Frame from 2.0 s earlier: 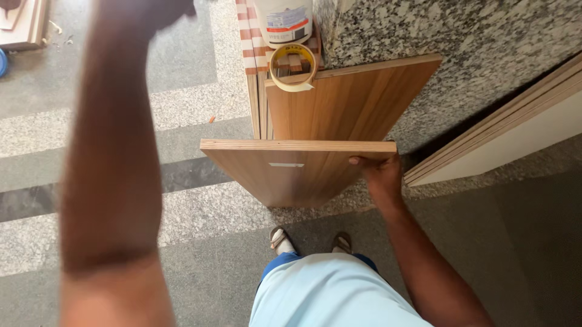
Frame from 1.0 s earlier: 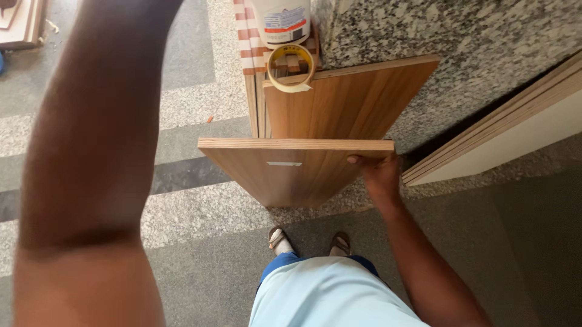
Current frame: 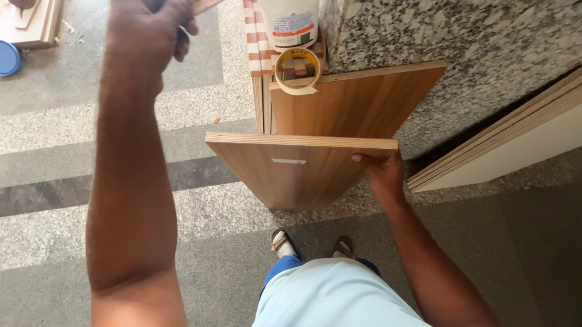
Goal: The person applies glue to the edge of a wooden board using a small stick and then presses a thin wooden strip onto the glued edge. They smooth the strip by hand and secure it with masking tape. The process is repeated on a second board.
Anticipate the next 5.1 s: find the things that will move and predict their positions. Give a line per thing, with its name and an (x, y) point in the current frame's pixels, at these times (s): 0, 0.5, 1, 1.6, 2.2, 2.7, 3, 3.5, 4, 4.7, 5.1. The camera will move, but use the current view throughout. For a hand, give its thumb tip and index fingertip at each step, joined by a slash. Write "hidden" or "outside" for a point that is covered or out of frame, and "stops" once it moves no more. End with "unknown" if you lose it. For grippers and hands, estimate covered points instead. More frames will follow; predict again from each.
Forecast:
small wooden glue stick: (204, 5) (219, 14) (230, 78) (216, 144) (223, 172) (261, 185) (215, 174) (176, 172) (195, 165) (193, 169) (230, 155)
left hand: outside/(189, 12) (199, 17)/(210, 12) (216, 127)/(217, 111) (219, 182)/(215, 176) (232, 208)/(221, 197) (253, 233)/(247, 217) (214, 224)/(207, 209) (181, 217)/(167, 204) (187, 208)/(178, 194) (190, 215)/(182, 203) (230, 196)/(224, 183)
right hand: (354, 155)/(369, 141) (354, 157)/(366, 145) (355, 157)/(371, 134) (363, 155)/(373, 146) (358, 165)/(370, 158) (356, 167)/(369, 160) (355, 166)/(369, 161) (356, 165)/(368, 157) (355, 163)/(368, 157) (356, 166)/(369, 159) (356, 168)/(369, 163)

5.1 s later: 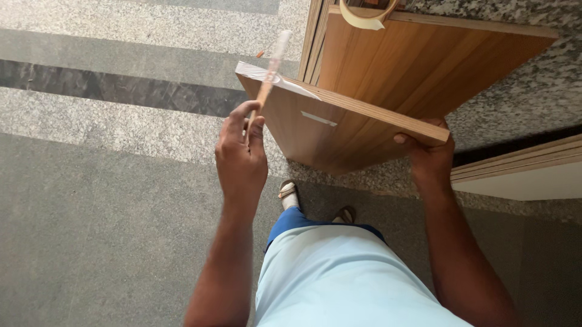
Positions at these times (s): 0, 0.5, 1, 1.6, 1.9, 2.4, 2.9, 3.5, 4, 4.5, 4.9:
small wooden glue stick: (268, 80) (266, 104) (230, 74) (304, 103) (288, 115) (345, 121) (329, 131) (358, 131) (372, 140) (385, 151) (418, 147)
left hand: (258, 123)/(255, 109) (252, 153)/(248, 140) (221, 108)/(214, 95) (294, 153)/(288, 137) (269, 167)/(270, 152) (319, 165)/(320, 149) (309, 185)/(305, 172) (349, 181)/(340, 164) (358, 186)/(354, 169) (360, 201)/(358, 186) (392, 192)/(388, 175)
right hand: (395, 134)/(412, 132) (396, 136)/(412, 130) (394, 137)/(410, 132) (392, 142)/(409, 133) (394, 144)/(407, 135) (393, 146)/(408, 138) (392, 146)/(406, 137) (390, 149)/(403, 138) (389, 149)/(402, 137) (388, 147)/(400, 134) (390, 148)/(397, 134)

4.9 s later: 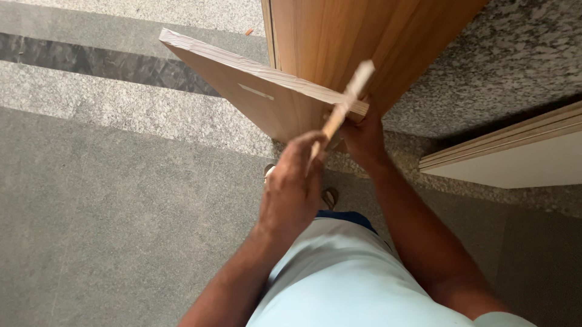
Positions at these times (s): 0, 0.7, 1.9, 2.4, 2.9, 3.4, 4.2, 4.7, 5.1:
wooden board with small white label: (273, 96) (280, 101) (285, 101) (286, 104) (287, 106) (288, 105) (288, 104) (284, 100) (274, 93)
small wooden glue stick: (344, 105) (375, 136) (352, 135) (377, 145) (344, 125) (310, 117) (195, 59) (243, 72) (222, 85)
left hand: (316, 155)/(314, 137) (347, 185)/(345, 164) (330, 194)/(324, 173) (355, 199)/(348, 179) (324, 183)/(319, 164) (297, 167)/(291, 153) (197, 105)/(193, 94) (232, 128)/(229, 121) (212, 141)/(207, 124)
right hand: (334, 114)/(343, 99) (338, 116)/(349, 101) (341, 120)/(354, 103) (341, 122)/(354, 105) (344, 122)/(357, 104) (346, 123)/(359, 103) (343, 122)/(356, 107) (341, 116)/(356, 99) (334, 108)/(343, 94)

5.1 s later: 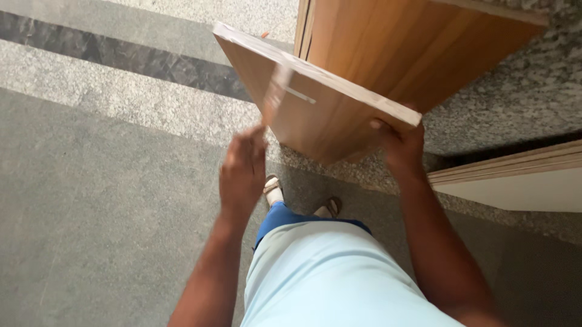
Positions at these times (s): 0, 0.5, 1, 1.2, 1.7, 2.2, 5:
small wooden glue stick: (276, 91) (168, 47) (178, 39) (186, 41) (267, 69) (212, 54) hidden
left hand: (260, 142)/(257, 125) (163, 98)/(154, 79) (167, 81)/(160, 66) (172, 84)/(164, 68) (236, 113)/(238, 97) (193, 92)/(191, 80) outside
right hand: (373, 121)/(382, 109) (373, 121)/(383, 106) (376, 116)/(389, 101) (377, 118)/(393, 102) (376, 121)/(389, 104) (373, 125)/(386, 111) (379, 132)/(390, 126)

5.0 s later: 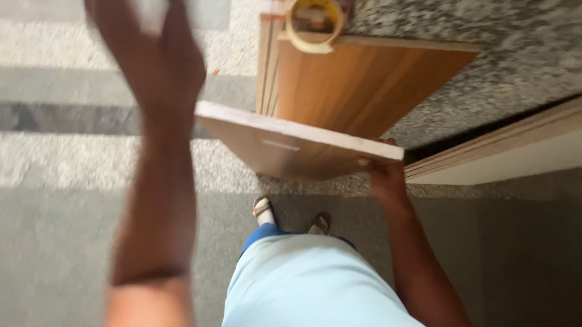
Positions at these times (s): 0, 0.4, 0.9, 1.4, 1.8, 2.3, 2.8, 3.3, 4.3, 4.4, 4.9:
wooden board with small white label: (295, 149) (301, 143) (302, 140) (301, 145) (298, 144) (297, 148) (299, 149) (300, 151) (301, 152) (300, 152) (313, 153)
left hand: outside (243, 139)/(184, 121) (294, 138)/(240, 110) (219, 123)/(189, 101) (309, 159)/(334, 135) (330, 168)/(316, 128) (360, 179)/(326, 140) (371, 189)/(351, 146) (383, 171)/(351, 133) (380, 163)/(346, 124) (287, 128)/(343, 105)

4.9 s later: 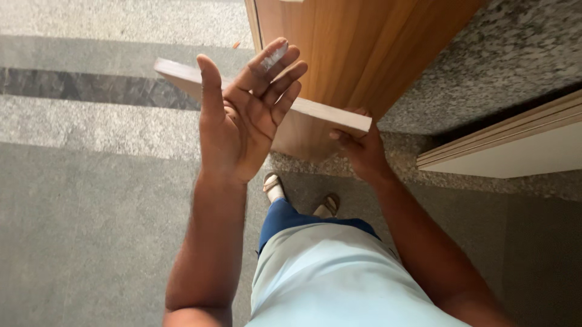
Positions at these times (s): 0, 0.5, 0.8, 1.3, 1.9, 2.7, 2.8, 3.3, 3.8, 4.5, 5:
wooden board with small white label: (284, 118) (279, 118) (276, 118) (277, 119) (279, 118) (278, 118) (276, 117) (275, 115) (272, 113) stops
left hand: (198, 68)/(278, 50) outside outside outside (205, 78)/(220, 69) (242, 134)/(239, 74) (232, 128)/(227, 69) (175, 78)/(182, 61) (170, 94)/(152, 46) (177, 112)/(136, 65) (153, 93)/(148, 57)
right hand: (334, 133)/(343, 118) (332, 129)/(333, 123) (332, 128)/(340, 123) (332, 128)/(336, 121) (336, 128)/(336, 121) (337, 129)/(347, 121) (337, 129)/(346, 120) (337, 128)/(344, 123) (334, 126)/(344, 118) (336, 123)/(346, 112) (335, 121)/(345, 111)

